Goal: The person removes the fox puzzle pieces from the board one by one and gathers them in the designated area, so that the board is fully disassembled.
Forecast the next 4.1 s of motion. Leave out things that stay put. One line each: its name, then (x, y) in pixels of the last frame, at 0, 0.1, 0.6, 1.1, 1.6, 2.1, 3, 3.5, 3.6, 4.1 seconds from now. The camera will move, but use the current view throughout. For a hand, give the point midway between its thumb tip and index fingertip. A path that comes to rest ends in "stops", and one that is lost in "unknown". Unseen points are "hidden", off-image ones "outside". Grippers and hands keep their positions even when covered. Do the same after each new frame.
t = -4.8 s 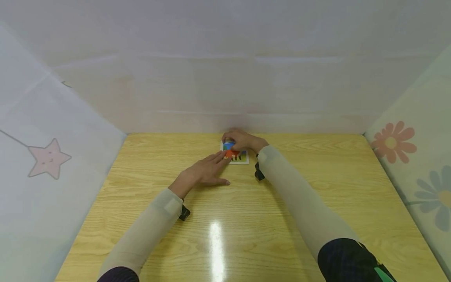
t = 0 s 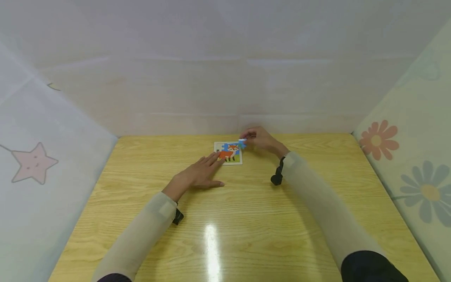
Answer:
blue sky and treetop puzzle piece: (242, 143) (245, 143) (257, 145) (262, 146) (264, 147) (262, 147) (262, 148) hidden hidden hidden
right hand: (236, 141) (239, 141) (251, 142) (256, 144) (258, 145) (257, 145) (254, 143) (240, 142) (237, 143) (227, 145)

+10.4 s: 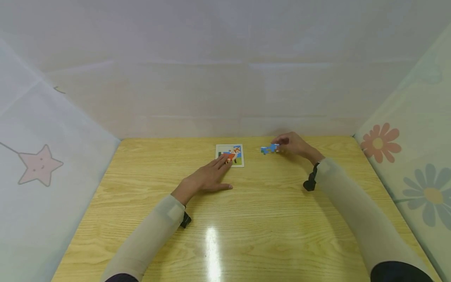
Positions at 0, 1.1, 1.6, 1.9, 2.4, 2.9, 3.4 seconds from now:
right hand: (269, 146) (271, 148) (271, 148) (271, 148) (268, 145) (257, 142) (242, 145)

